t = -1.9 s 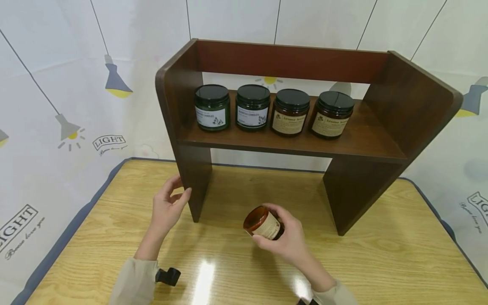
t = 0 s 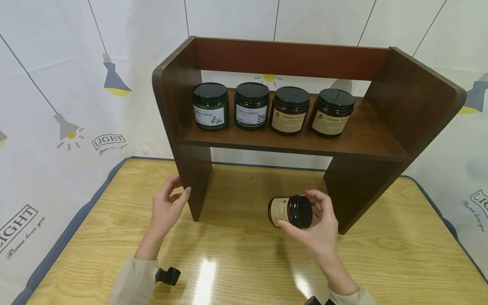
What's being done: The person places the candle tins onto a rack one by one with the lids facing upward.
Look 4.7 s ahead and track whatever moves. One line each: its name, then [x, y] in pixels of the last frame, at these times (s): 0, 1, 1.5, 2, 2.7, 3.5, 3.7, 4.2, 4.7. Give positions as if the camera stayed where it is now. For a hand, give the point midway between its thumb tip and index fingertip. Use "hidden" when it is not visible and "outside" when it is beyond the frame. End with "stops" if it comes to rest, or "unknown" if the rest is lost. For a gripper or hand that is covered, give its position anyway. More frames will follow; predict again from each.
amber candle jar with black lid and tan label: [290, 212] [321, 206] [344, 198] [366, 180] [373, 145] [372, 125] [372, 122] [371, 118] hidden
right hand: [290, 205] [316, 196] [340, 190] [361, 171] [370, 135] [366, 113] [367, 112] [366, 109] unknown

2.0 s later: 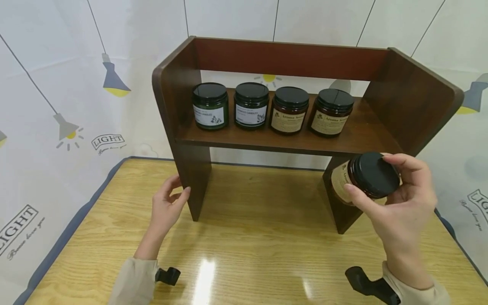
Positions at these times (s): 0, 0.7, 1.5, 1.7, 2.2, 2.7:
amber candle jar with black lid and tan label: [364, 180] [372, 145] [371, 125] [371, 122] [370, 118] hidden
right hand: [360, 170] [369, 135] [365, 113] [366, 112] [364, 109] unknown

